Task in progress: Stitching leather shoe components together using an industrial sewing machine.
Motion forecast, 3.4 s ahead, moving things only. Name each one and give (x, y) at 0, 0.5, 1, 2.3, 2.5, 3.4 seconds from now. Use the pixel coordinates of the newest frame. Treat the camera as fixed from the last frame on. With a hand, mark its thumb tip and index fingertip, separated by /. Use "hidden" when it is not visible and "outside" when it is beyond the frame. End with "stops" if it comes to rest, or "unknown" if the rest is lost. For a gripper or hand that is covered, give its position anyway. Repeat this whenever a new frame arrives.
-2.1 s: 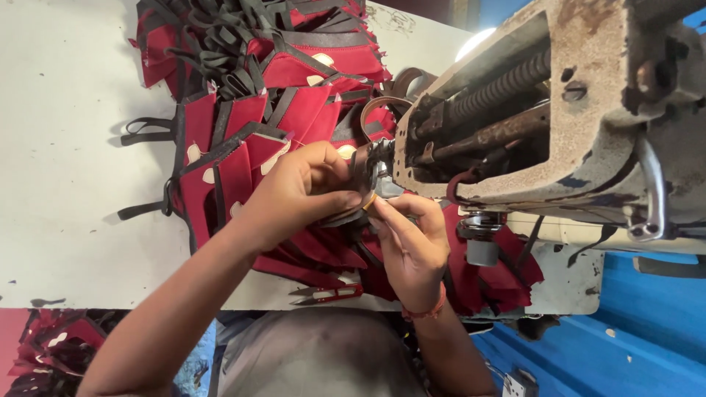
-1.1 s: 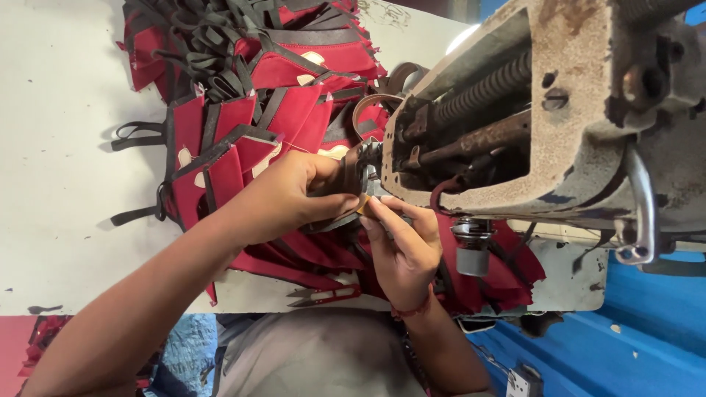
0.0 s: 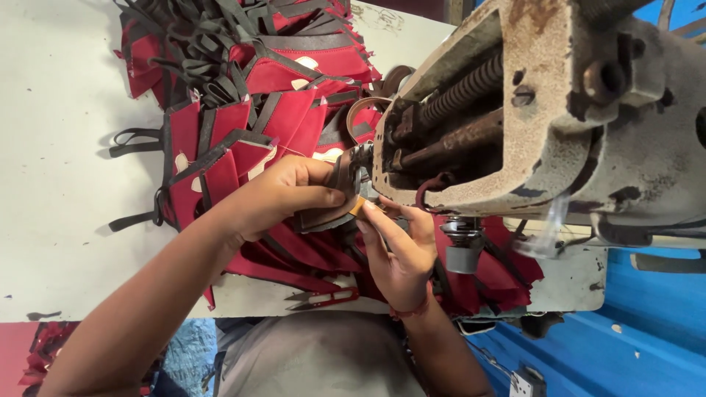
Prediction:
brown leather sandal upper with orange strap: (340, 198) (342, 196) (340, 192) (343, 180) (340, 181) (339, 170)
left hand: (340, 200)/(356, 199) (344, 193)/(353, 195) (339, 189)/(344, 201) (334, 185)/(342, 179) (338, 192)/(334, 194) (334, 202)/(334, 194)
right hand: (363, 220)/(370, 204) (368, 212)/(373, 197) (369, 208)/(370, 191) (378, 196)/(378, 188) (378, 193)/(381, 175) (363, 224)/(362, 192)

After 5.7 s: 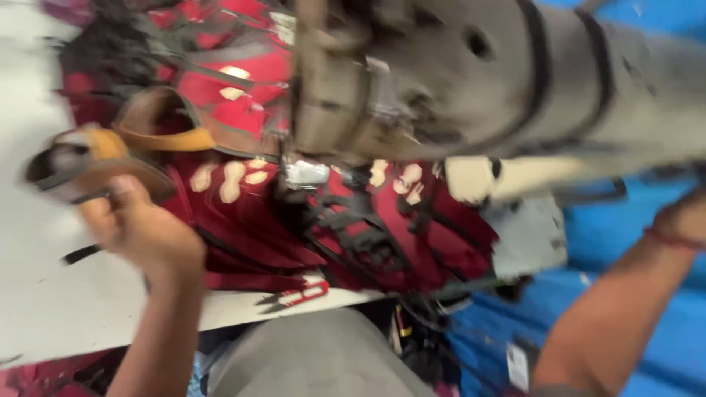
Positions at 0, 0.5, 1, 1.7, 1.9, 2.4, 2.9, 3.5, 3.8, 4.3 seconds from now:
brown leather sandal upper with orange strap: (90, 168) (72, 244) (111, 243) (135, 253) (136, 252) (135, 259) (172, 250) (221, 245) (285, 279) (248, 335)
brown leather sandal upper with orange strap: (165, 124) (125, 137) (164, 138) (164, 138) (164, 138) (164, 138) (164, 138) (190, 131) (214, 144) outside
brown leather sandal upper with orange strap: (254, 159) (254, 159) (254, 159) (254, 159) (254, 159) (254, 159) (254, 159) (254, 159) (254, 159) (5, 228)
brown leather sandal upper with orange strap: hidden hidden hidden (307, 104) (307, 104) (307, 104) (307, 104) (307, 104) (307, 104) (176, 122)
red thread snips: (296, 296) (296, 296) (281, 314) (257, 273) (258, 272) (269, 262) (290, 285) (309, 263) (375, 322) hidden
left hand: (113, 184)/(109, 177) (78, 282)/(100, 267) (141, 272)/(145, 254) (167, 272)/(169, 267) (164, 271)/(167, 265) (168, 282)/(166, 273) (193, 267)/(175, 240) (248, 293)/(241, 278) (152, 246)/(213, 200) outside
right hand: (649, 58)/(659, 43) (503, 248)/(508, 248) (292, 326)/(284, 312) (245, 276)/(239, 274) (247, 277)/(244, 276) (257, 276)/(250, 279) (284, 282)/(269, 285) (281, 289)/(276, 251) (312, 305)/(320, 296) (310, 325)/(311, 303)

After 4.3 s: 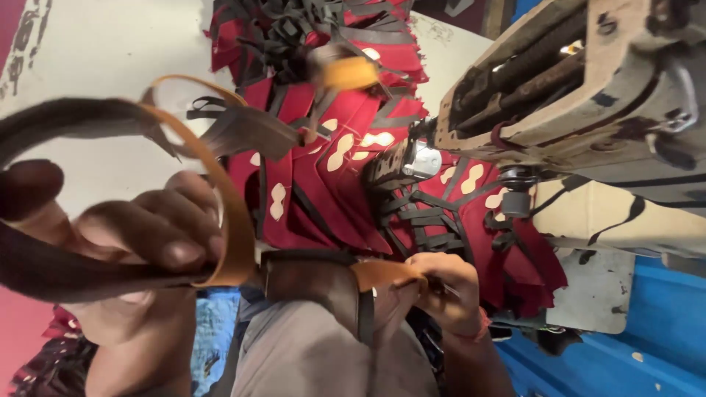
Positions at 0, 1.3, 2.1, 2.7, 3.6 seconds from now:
brown leather sandal upper with orange strap: (342, 289) (369, 243) (370, 251) (351, 260) (351, 256)
brown leather sandal upper with orange strap: (127, 198) (247, 238) (302, 177) (312, 192) (309, 203)
brown leather sandal upper with orange strap: (218, 119) (186, 193) (204, 193) (212, 206) (212, 206)
brown leather sandal upper with orange strap: (344, 73) (210, 128) stops
red thread snips: hidden (415, 256) (405, 258) (390, 257) (391, 243)
left hand: (150, 258)/(74, 149) (298, 249)/(303, 212) (343, 201)/(353, 229) (320, 265)/(320, 212) (311, 230)/(323, 205)
right hand: (406, 295)/(407, 276) (382, 261)/(378, 255) (380, 267)/(383, 259) (389, 267)/(373, 246) (381, 243)/(367, 244)

